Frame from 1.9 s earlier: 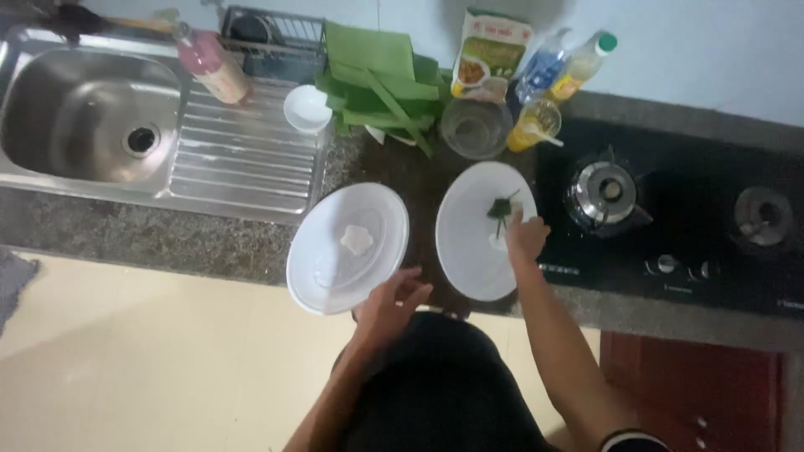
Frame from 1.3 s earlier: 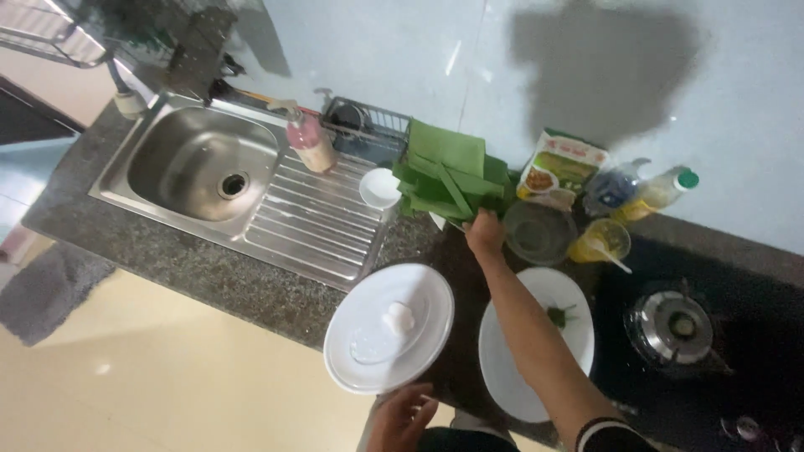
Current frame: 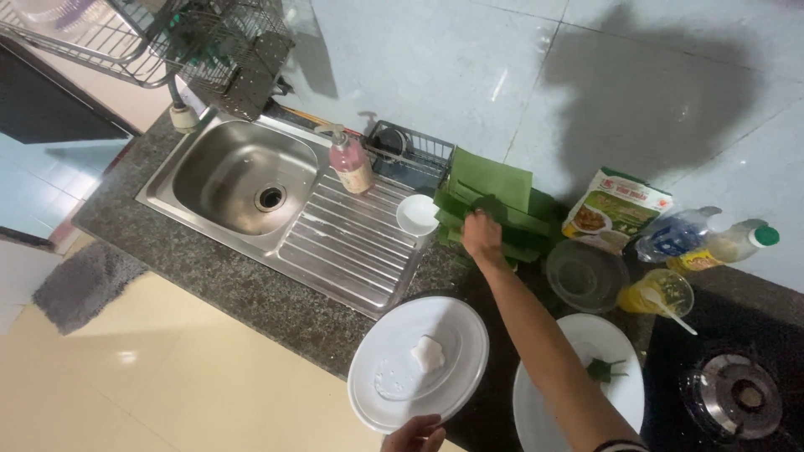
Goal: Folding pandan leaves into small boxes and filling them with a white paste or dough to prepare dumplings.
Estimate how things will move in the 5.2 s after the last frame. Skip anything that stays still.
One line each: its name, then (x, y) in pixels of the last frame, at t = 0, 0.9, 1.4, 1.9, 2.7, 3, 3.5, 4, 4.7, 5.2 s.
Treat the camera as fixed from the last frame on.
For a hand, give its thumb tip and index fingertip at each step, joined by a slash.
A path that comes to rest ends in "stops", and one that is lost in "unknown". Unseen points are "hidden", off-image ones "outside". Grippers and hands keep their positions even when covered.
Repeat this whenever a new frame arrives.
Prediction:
green leaf strip: (484, 216) (599, 369) (589, 406) (557, 409) outside (558, 446) (549, 432) (543, 434) (534, 425) (526, 441)
left hand: (443, 430)/(439, 423) (538, 349)/(541, 378) (590, 435)/outside outside outside outside (531, 426)/outside (534, 416)/outside (517, 399)/(506, 439) (520, 410)/outside
right hand: (467, 227)/(470, 230) outside outside outside outside outside outside outside outside outside

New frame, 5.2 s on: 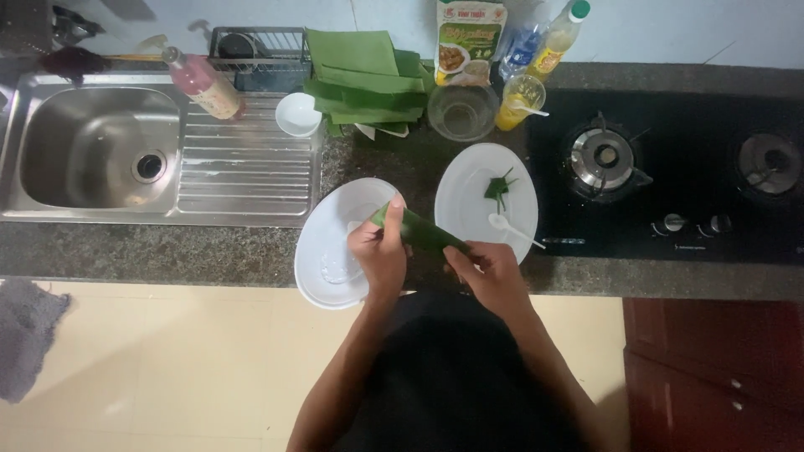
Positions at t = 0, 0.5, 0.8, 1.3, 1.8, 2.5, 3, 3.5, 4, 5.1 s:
green leaf strip: (425, 232) (424, 237) (425, 241) (425, 241) (440, 238) (438, 237) (427, 238) (454, 224) (465, 246) (463, 284)
left hand: (399, 200)/(410, 235) (391, 205)/(402, 242) (387, 205)/(400, 240) (391, 203)/(402, 242) (407, 206)/(423, 253) (407, 203)/(436, 234) (388, 185)/(423, 204) (471, 270)/(459, 223) (461, 254)/(459, 242) (460, 259)/(459, 261)
right hand: (445, 243)/(449, 273) (446, 252)/(449, 282) (444, 256)/(449, 281) (461, 246)/(457, 271) (443, 255)/(449, 230) (454, 268)/(456, 265) (451, 260)/(454, 227) (475, 248)/(481, 213) (471, 248)/(477, 223) (468, 256)/(463, 261)

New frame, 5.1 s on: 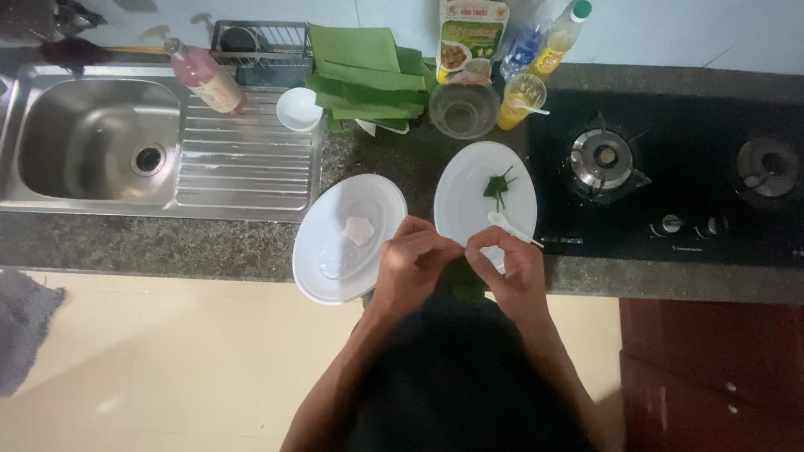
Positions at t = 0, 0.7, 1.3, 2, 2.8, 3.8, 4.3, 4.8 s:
left hand: (460, 249)/(459, 251) (464, 249)/(465, 254) (465, 245)/(466, 248) (457, 246)/(479, 260) (455, 256)/(473, 257) (454, 254)/(466, 270) (450, 244)/(461, 242) (450, 247)/(458, 239)
right hand: (468, 247)/(463, 251) (477, 252)/(471, 262) (480, 243)/(473, 248) (498, 232)/(485, 242) (490, 236)/(479, 246) (475, 239)/(466, 248) (476, 233)/(466, 238) (458, 249)/(454, 241)

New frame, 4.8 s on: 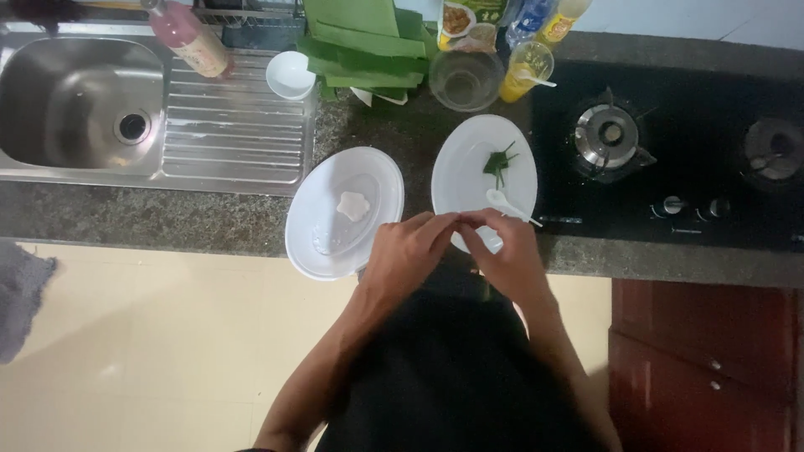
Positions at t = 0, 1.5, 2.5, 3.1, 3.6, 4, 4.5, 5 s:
green leaf strip: (460, 261) (463, 260) (463, 256) (466, 278) (462, 279) (462, 260) (459, 264) (455, 271)
left hand: (449, 226)/(458, 218) (459, 241)/(458, 252) (460, 254)/(458, 256) (465, 283)/(473, 284) (456, 275)/(468, 278) (455, 272)/(465, 270) (455, 283)/(471, 275) (455, 279)/(461, 284)
right hand: (457, 228)/(454, 219) (467, 247)/(463, 254) (467, 254)/(464, 257) (465, 273)/(464, 280) (464, 272)/(464, 280) (462, 271)/(453, 260) (453, 280)/(453, 285) (450, 273)/(447, 286)

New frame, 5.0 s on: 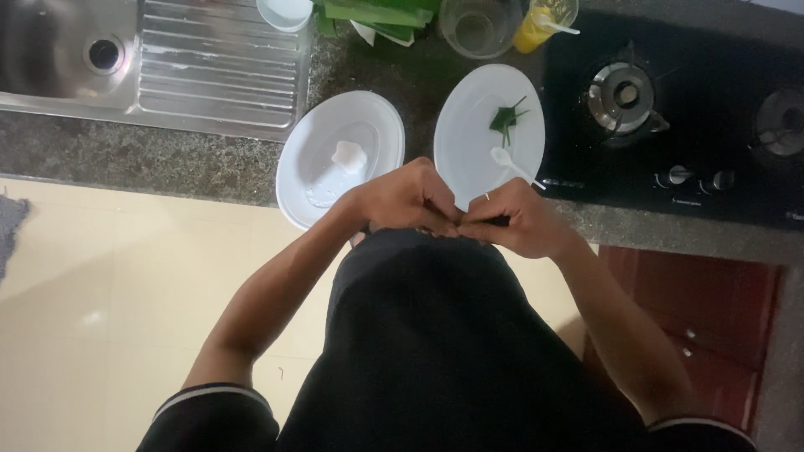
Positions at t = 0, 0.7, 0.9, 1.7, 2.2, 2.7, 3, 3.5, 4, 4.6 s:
green leaf strip: (465, 222) (461, 220) (462, 222) (473, 232) (490, 226) (514, 228) (524, 228) (529, 147) (488, 166) (469, 171)
short green leaf strip: hidden hidden hidden hidden (428, 197) (413, 129) (434, 123) (457, 109) stops
left hand: (465, 230)/(471, 235) (452, 237)/(466, 233) (456, 246)/(448, 245) (457, 245)/(461, 251) (454, 207)/(454, 211) (410, 90)/(411, 112) (444, 93)/(433, 101) (493, 130)/(492, 163) (490, 146)/(490, 142) (465, 163)/(462, 161)
right hand: (458, 224)/(455, 238) (456, 231)/(461, 241) (455, 235)/(466, 244) (460, 238)/(474, 256) (472, 228)/(479, 242) (508, 204)/(510, 191) (527, 194)/(531, 198) (523, 175)/(527, 168) (504, 192)/(507, 166) (519, 170)/(530, 161)

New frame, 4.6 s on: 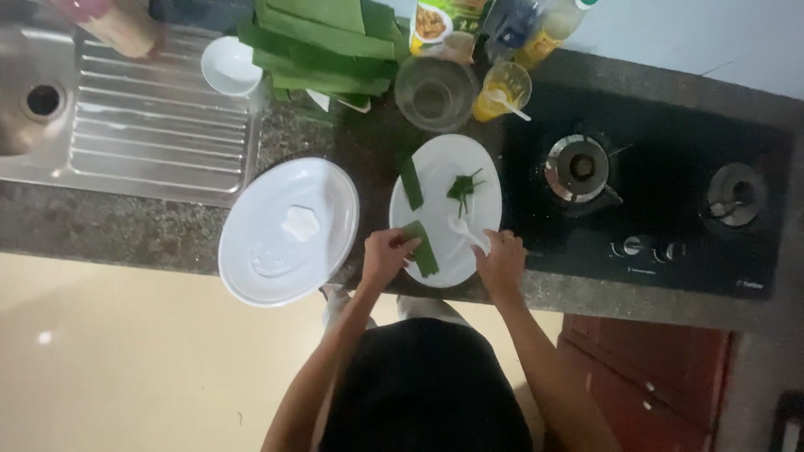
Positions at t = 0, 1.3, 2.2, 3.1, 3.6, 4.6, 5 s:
white plastic spoon: (470, 235) (454, 110) (447, 240) (442, 237) (443, 243) (449, 230) (351, 222)
left hand: (416, 241)/(413, 237) (429, 252)/(430, 216) (428, 251)/(425, 218) (430, 255)/(426, 216) (430, 255)/(425, 218) (427, 255)/(425, 216) (386, 250)/(379, 243)
right hand: (474, 244)/(485, 234) (458, 117)/(460, 126) (454, 249)/(455, 248) (446, 241)/(448, 245) (452, 249)/(453, 251) (468, 242)/(465, 243) (368, 227)/(367, 224)

